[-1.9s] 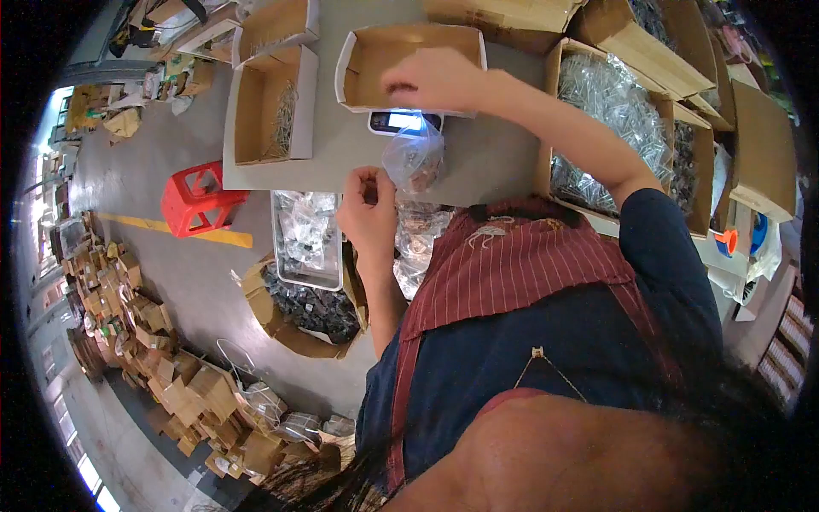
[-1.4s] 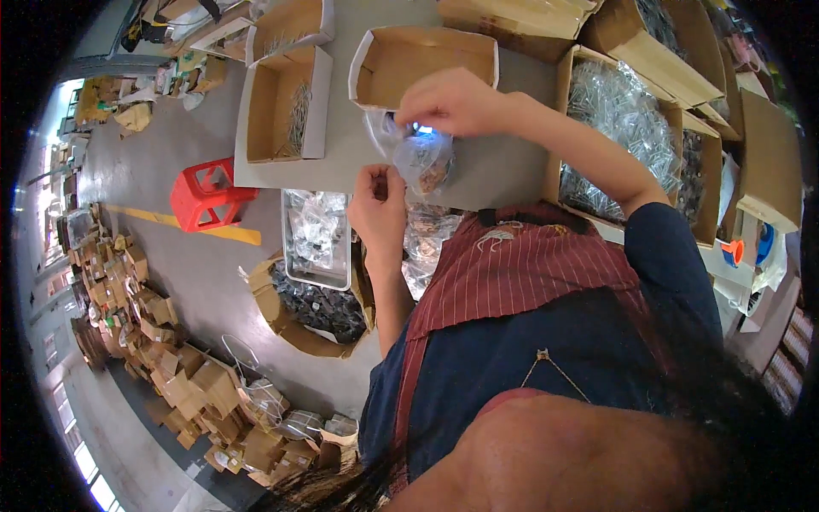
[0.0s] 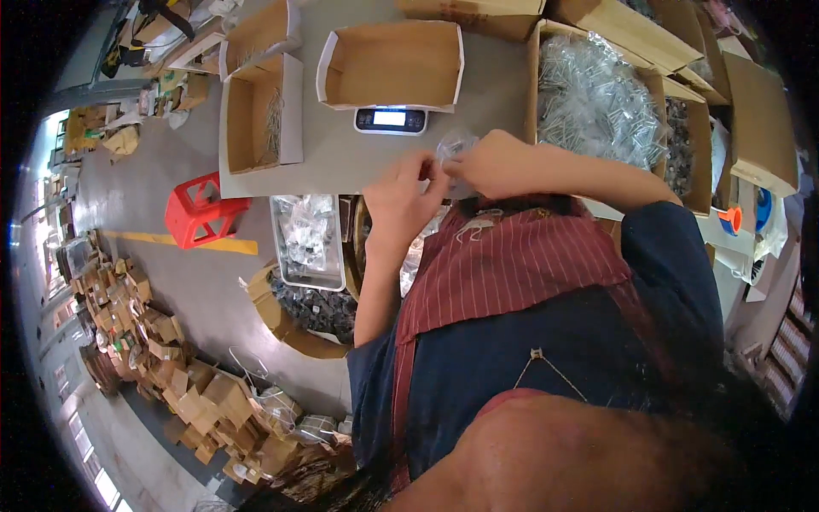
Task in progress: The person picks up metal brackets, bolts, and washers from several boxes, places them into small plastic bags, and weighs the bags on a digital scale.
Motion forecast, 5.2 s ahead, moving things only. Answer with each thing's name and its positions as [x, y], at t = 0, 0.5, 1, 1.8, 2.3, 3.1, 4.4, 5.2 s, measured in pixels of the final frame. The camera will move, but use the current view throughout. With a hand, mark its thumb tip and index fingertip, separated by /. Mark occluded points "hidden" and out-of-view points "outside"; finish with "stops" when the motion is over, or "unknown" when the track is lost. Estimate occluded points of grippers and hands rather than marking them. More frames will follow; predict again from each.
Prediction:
clear zip bag of assorted hardware: [452, 154] [446, 155] [436, 168] [436, 169] [440, 174] [430, 181] [428, 173] [440, 157]
left hand: [436, 165]/[430, 163] [435, 179]/[429, 160] [412, 176]/[406, 171] [415, 172]/[408, 168] [417, 175]/[410, 170] [414, 180]/[410, 174] [400, 172]/[398, 169] [416, 171]/[397, 150]
right hand: [479, 183]/[467, 175] [479, 155]/[473, 147] [455, 163]/[454, 152] [451, 158]/[449, 148] [447, 189]/[408, 179] [428, 177]/[421, 167] [448, 154]/[439, 148] [494, 121]/[492, 115]

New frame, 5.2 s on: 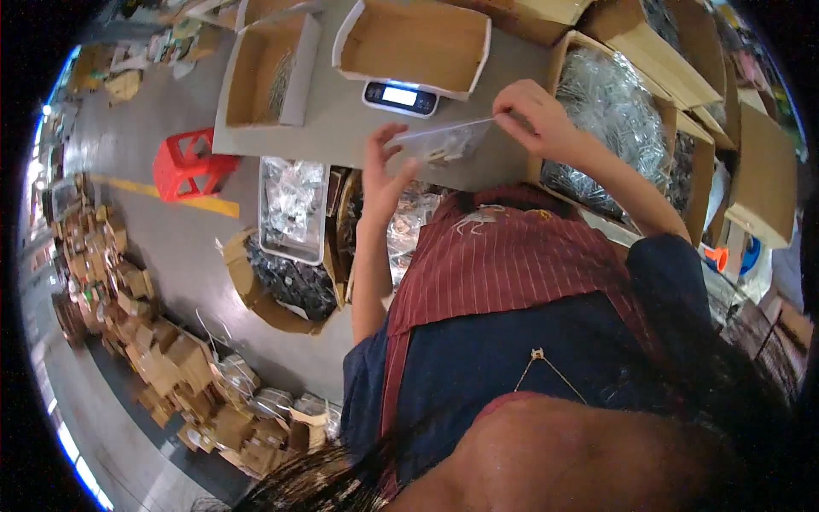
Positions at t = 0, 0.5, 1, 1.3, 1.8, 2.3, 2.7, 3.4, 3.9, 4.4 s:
clear zip bag of assorted hardware: [443, 143] [396, 198] [393, 283] [395, 286] hidden hidden hidden hidden hidden hidden
packet of wooden dowels: hidden hidden hidden hidden hidden hidden hidden outside [664, 145] [668, 167]
packet of long bolts: hidden hidden hidden hidden hidden hidden hidden [700, 27] [653, 135] [666, 153]
left hand: [415, 153]/[399, 130] [405, 218]/[407, 207] [376, 297]/[385, 296] [375, 281]/[373, 282] outside outside outside outside [664, 109]/[668, 116] [679, 132]/[672, 136]
right hand: [504, 117]/[503, 110] [524, 114]/[518, 108] [504, 123]/[500, 118] [521, 124]/[517, 117] [673, 192]/[671, 184] [731, 142]/[730, 133] [660, 13]/[657, 8] [725, 38]/[710, 27] [707, 70]/[707, 69] [733, 113]/[728, 110]

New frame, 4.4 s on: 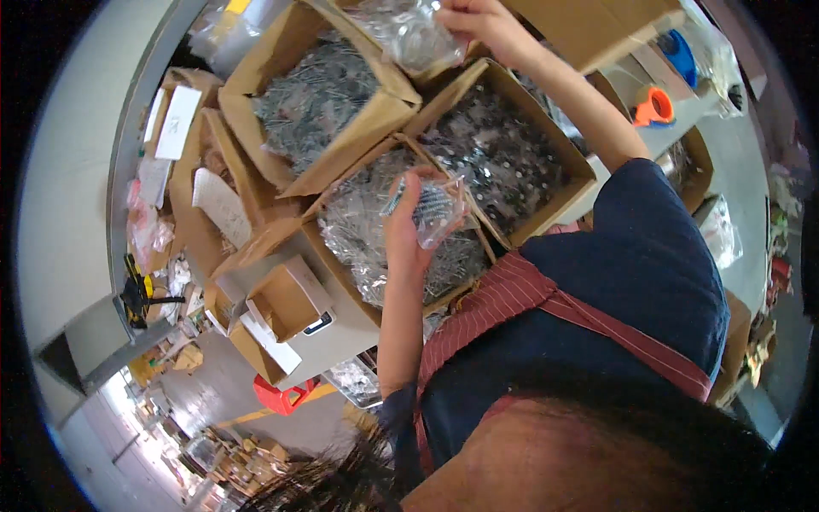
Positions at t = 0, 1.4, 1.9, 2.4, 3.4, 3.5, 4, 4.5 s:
packet of wooden dowels: [445, 211] hidden hidden [435, 191] [489, 206] [488, 213] [503, 229] [495, 225]
packet of long bolts: [429, 206] [445, 220] [436, 225] [428, 230] [471, 236] [471, 241] [477, 256] [468, 258]
packet of white plastic parts: [422, 41] [450, 172] [450, 172] [469, 91] [470, 175] [472, 176] [498, 197] [477, 181]
left hand: [414, 176]/[425, 171] [447, 187]/[438, 182] [454, 188]/[438, 191] [411, 192]/[409, 192] [456, 179]/[464, 174] [457, 185]/[467, 180] [479, 201]/[484, 199] [458, 203]/[472, 195]
right hand: [442, 21]/[441, 22] [481, 169]/[465, 163] [475, 170]/[445, 145] [470, 112]/[463, 84] [488, 210]/[489, 178] [500, 182]/[498, 167] [510, 175]/[504, 170] [589, 122]/[588, 108]

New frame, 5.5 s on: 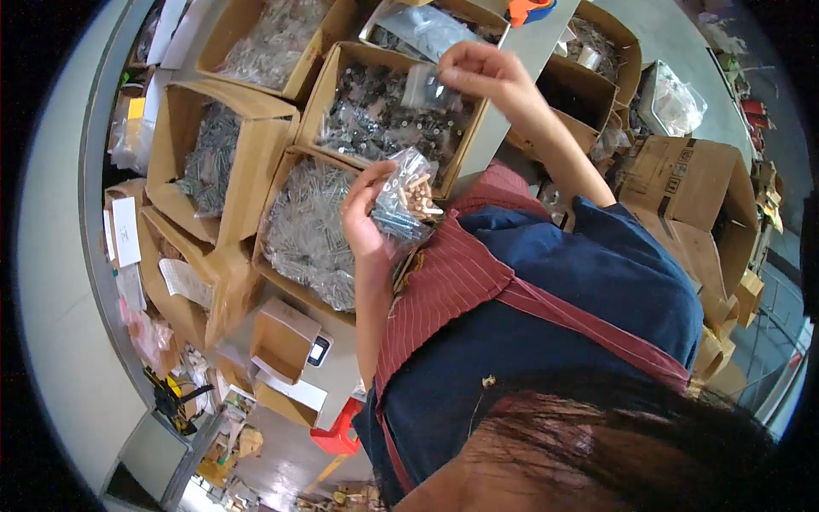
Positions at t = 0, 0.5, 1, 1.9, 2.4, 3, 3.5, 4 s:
packet of wooden dowels: [418, 195] [408, 211] [388, 230] [374, 290] [337, 332] [272, 343] stops
packet of long bolts: [397, 223] [390, 239] [376, 262] [371, 317] [343, 356] [292, 329] stops
small packet of dark brackets: [430, 87] [369, 194] [344, 225] [338, 284] [308, 336] [268, 330] stops
packet of small screws: hidden hidden hidden [323, 217] [274, 354] hidden hidden hidden
clear zip bag: hidden hidden hidden hidden hidden [208, 337] [215, 277] [203, 353]
left hand: [371, 189]/[383, 161] [373, 206]/[375, 187] [351, 237]/[346, 217] [334, 309]/[328, 291] [306, 356]/[301, 347] [259, 358]/[251, 348] [222, 282]/[220, 290] [211, 339]/[217, 339]
right hand: [446, 79]/[441, 75] [370, 124]/[361, 109] [357, 123]/[353, 120] [309, 198]/[305, 189] [267, 306]/[275, 307] [286, 245]/[284, 242] [285, 248]/[279, 239] [259, 303]/[247, 296]

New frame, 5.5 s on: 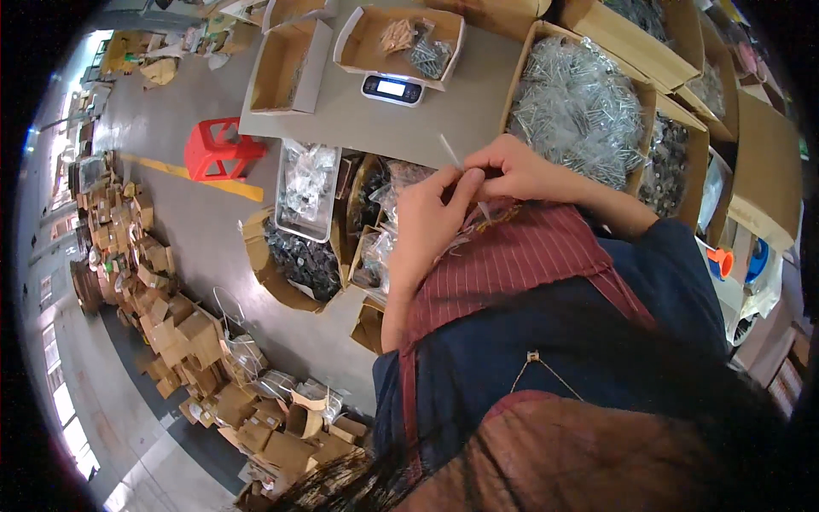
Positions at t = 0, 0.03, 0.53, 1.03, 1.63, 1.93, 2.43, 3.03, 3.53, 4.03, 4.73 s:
packet of wooden dowels: [398, 36] [398, 36] [398, 36] [398, 36] [393, 38] [390, 27] [392, 100] [418, 138] [434, 112] [451, 116] [448, 125]
clear zip bag: [463, 173] [465, 175] [463, 210] [432, 158] [374, 140] [391, 135] [401, 116] [422, 132] [435, 107] [437, 114] [432, 126]
left hand: [475, 177]/[466, 184] [475, 179]/[468, 186] [457, 202]/[459, 208] [426, 168]/[403, 148] [354, 141]/[352, 132] [367, 128]/[368, 124] [372, 111]/[380, 115] [409, 121]/[418, 110] [402, 107]/[410, 93] [407, 124]/[414, 114] [400, 131]/[396, 125]
right hand: [474, 195]/[479, 188] [475, 199]/[480, 194] [468, 210]/[480, 210] [452, 160]/[445, 151] [398, 55]/[393, 34] [397, 31]/[393, 20] [415, 89]/[406, 82] [437, 125]/[425, 119] [420, 50]/[422, 43] [425, 29]/[427, 27] [411, 40]/[401, 29]

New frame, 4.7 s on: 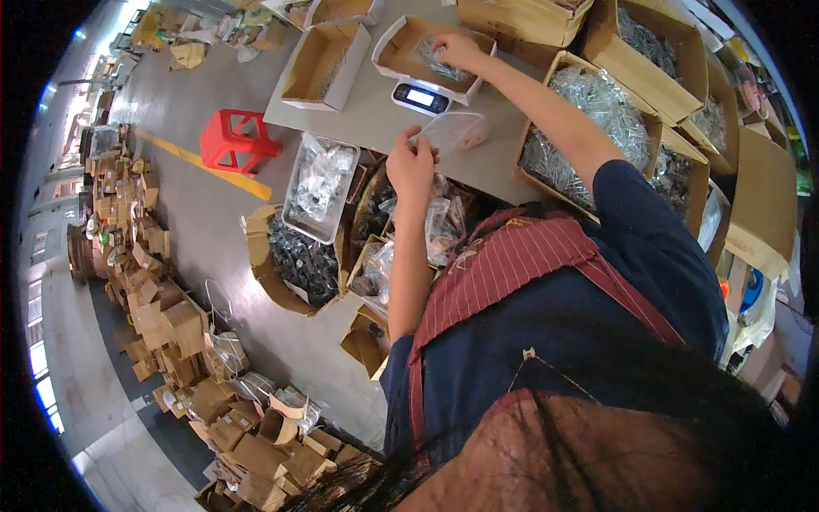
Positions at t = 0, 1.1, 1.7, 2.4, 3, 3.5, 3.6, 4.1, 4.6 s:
packet of wooden dowels: [470, 136] [470, 138] [470, 138] [465, 140] [450, 142] [454, 143] [455, 143] [451, 146] hidden
packet of long bolts: [450, 68] [496, 87] [448, 96] [450, 126] [447, 127] hidden hidden hidden hidden
packet of white plastic parts: hidden hidden hidden hidden [434, 56] [433, 55] [429, 63] [445, 128] [447, 120]
left hand: [424, 136]/[420, 131] [431, 125]/[433, 126] [431, 122]/[432, 127] [418, 117]/[428, 115] [420, 122]/[428, 117] [415, 118]/[421, 115] [415, 117]/[423, 116] [419, 120]/[426, 119] [421, 126]/[427, 119]
right hand: [441, 56]/[433, 45] [480, 43]/[491, 54] [449, 88]/[439, 70] [445, 83]/[434, 73] [445, 61]/[447, 53] [446, 59]/[439, 54] [441, 73]/[436, 67] [477, 125]/[473, 126] [435, 72]/[442, 65]

